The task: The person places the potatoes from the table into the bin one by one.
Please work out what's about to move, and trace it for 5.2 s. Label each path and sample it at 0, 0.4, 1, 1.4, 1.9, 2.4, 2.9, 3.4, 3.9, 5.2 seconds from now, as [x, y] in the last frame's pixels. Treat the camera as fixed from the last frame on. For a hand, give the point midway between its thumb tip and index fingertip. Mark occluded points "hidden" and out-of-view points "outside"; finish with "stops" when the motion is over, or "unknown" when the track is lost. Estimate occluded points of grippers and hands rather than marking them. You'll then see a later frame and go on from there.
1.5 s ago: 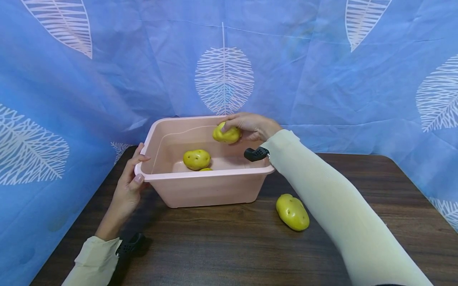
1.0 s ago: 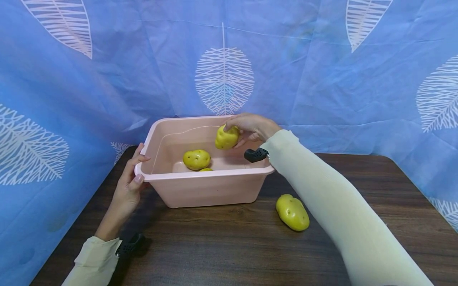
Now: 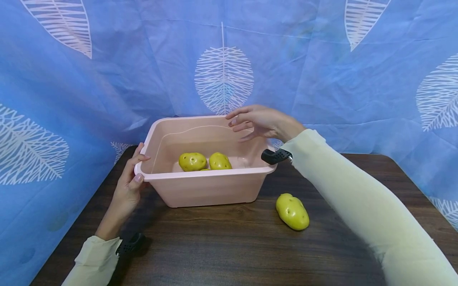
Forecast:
right hand: [235, 120] [245, 119] [280, 131] [304, 153] [306, 178] [301, 192] [290, 203] [285, 208] [286, 210] [291, 204]

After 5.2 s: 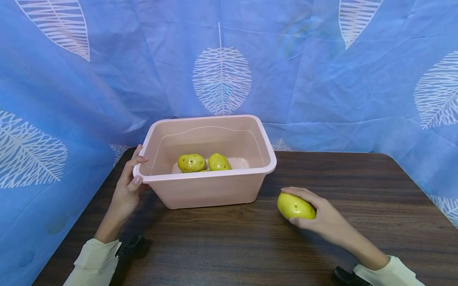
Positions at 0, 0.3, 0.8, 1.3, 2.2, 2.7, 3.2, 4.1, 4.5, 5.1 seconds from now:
yellow potato: [296, 207] [300, 204] [303, 200] [298, 188] [276, 160] [256, 145] [232, 134] [196, 148] [200, 156] [208, 160]
right hand: [290, 204] [293, 200] [298, 193] [293, 179] [271, 152] [250, 140] [226, 128] [190, 146] [195, 157] [205, 153]

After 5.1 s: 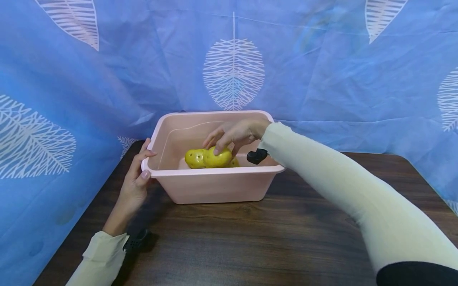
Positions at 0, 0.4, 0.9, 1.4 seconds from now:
yellow potato: [218, 157] [228, 157] stops
right hand: [214, 150] [219, 143] [225, 131] [263, 135]

